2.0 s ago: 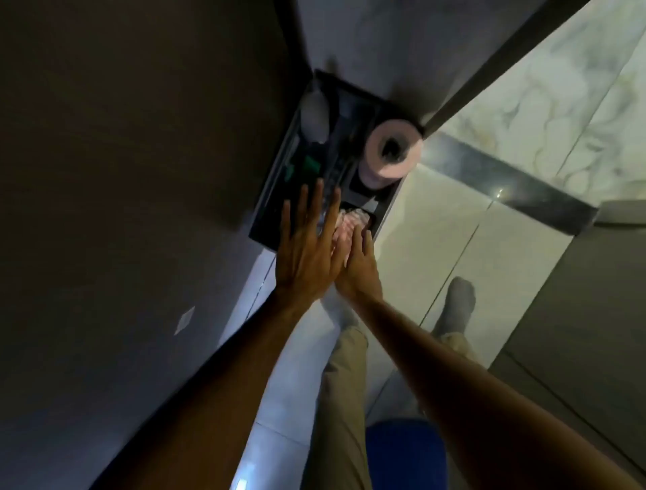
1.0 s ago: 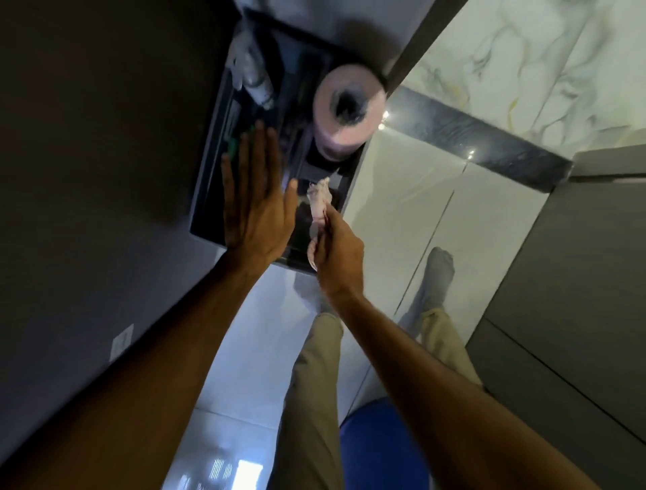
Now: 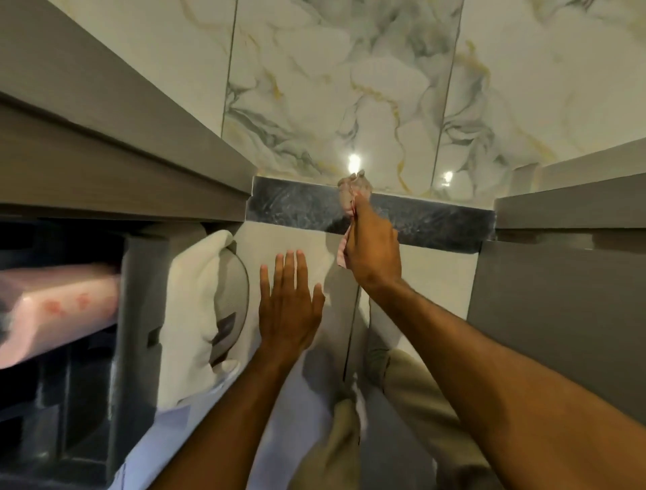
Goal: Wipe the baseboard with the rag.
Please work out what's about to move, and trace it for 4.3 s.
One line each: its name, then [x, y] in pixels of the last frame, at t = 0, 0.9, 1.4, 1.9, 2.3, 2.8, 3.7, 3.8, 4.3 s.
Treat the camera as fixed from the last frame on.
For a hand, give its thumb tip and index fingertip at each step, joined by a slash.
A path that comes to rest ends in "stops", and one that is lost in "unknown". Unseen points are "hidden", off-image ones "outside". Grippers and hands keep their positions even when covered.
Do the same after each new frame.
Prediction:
pink and white checked rag: [352, 207] [311, 207] [284, 192] [279, 193] [287, 194] [283, 189] [340, 202] [338, 225] [375, 228]
left hand: [318, 282]/[298, 250] [297, 255]/[287, 237] [287, 253]/[269, 236] [280, 253]/[260, 240] [284, 252]/[262, 239] [292, 255]/[271, 238] [315, 255]/[304, 230] [319, 256]/[308, 230] [335, 258]/[328, 230]
right hand: [350, 218]/[351, 205] [301, 221]/[308, 198] [272, 203]/[278, 177] [269, 209]/[270, 183] [273, 205]/[274, 179] [275, 198]/[275, 172] [329, 218]/[333, 194] [333, 240]/[331, 218] [377, 245]/[380, 217]

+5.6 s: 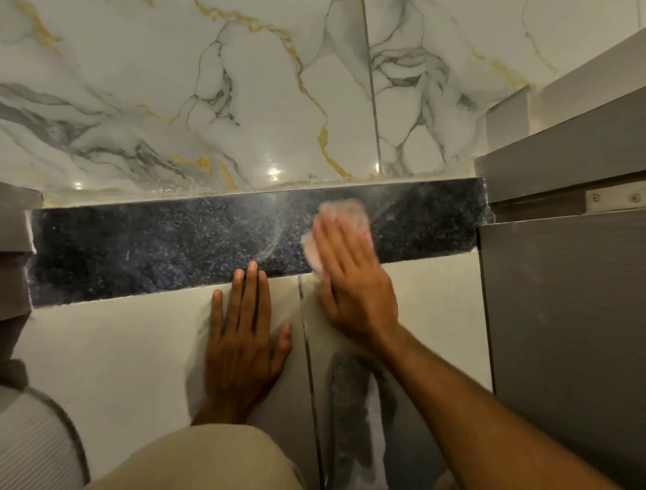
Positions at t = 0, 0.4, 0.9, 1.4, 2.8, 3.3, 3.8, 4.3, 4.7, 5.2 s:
pink and white checked rag: [336, 235] [354, 219] [316, 252] [314, 252] [184, 270] [127, 263] [91, 232] [69, 239] [112, 231] [184, 347]
left hand: [280, 319]/[253, 276] [278, 319]/[251, 276] [272, 319]/[244, 277] [231, 333]/[191, 296] [198, 372]/[157, 344] [180, 373]/[123, 354] [168, 373]/[111, 361] [172, 351]/[107, 340] [174, 351]/[111, 337] [128, 445]/[59, 387]
right hand: [327, 269]/[327, 220] [347, 246]/[358, 196] [318, 283]/[320, 233] [312, 288]/[296, 238] [207, 291]/[161, 267] [142, 290]/[92, 255] [103, 269]/[66, 220] [79, 294]/[47, 245] [119, 274]/[83, 227] [159, 336]/[186, 287]

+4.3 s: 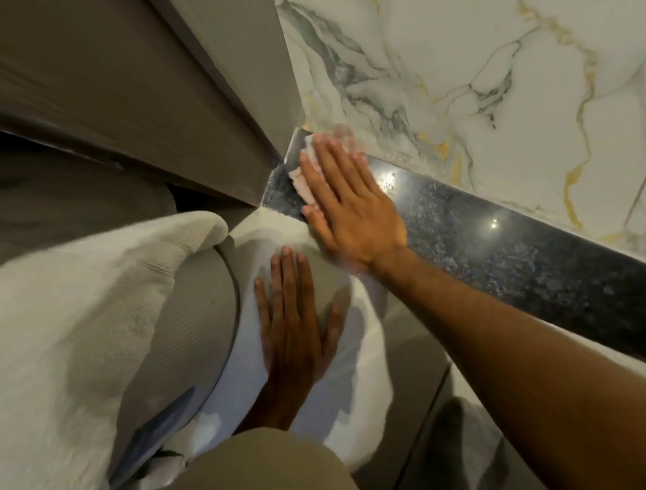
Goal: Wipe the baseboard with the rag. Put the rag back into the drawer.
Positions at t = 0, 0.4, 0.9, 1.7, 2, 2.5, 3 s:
pink and white checked rag: [323, 167] [349, 175] [423, 315] [419, 302] [417, 307] hidden hidden
left hand: [331, 298]/[291, 260] [332, 298]/[294, 259] [360, 372]/[308, 287] [356, 343]/[345, 297] [361, 351]/[340, 296] unknown
right hand: [306, 215]/[303, 163] [332, 213]/[331, 161] [432, 297]/[431, 260] [403, 322]/[435, 292] [416, 339]/[439, 296] unknown

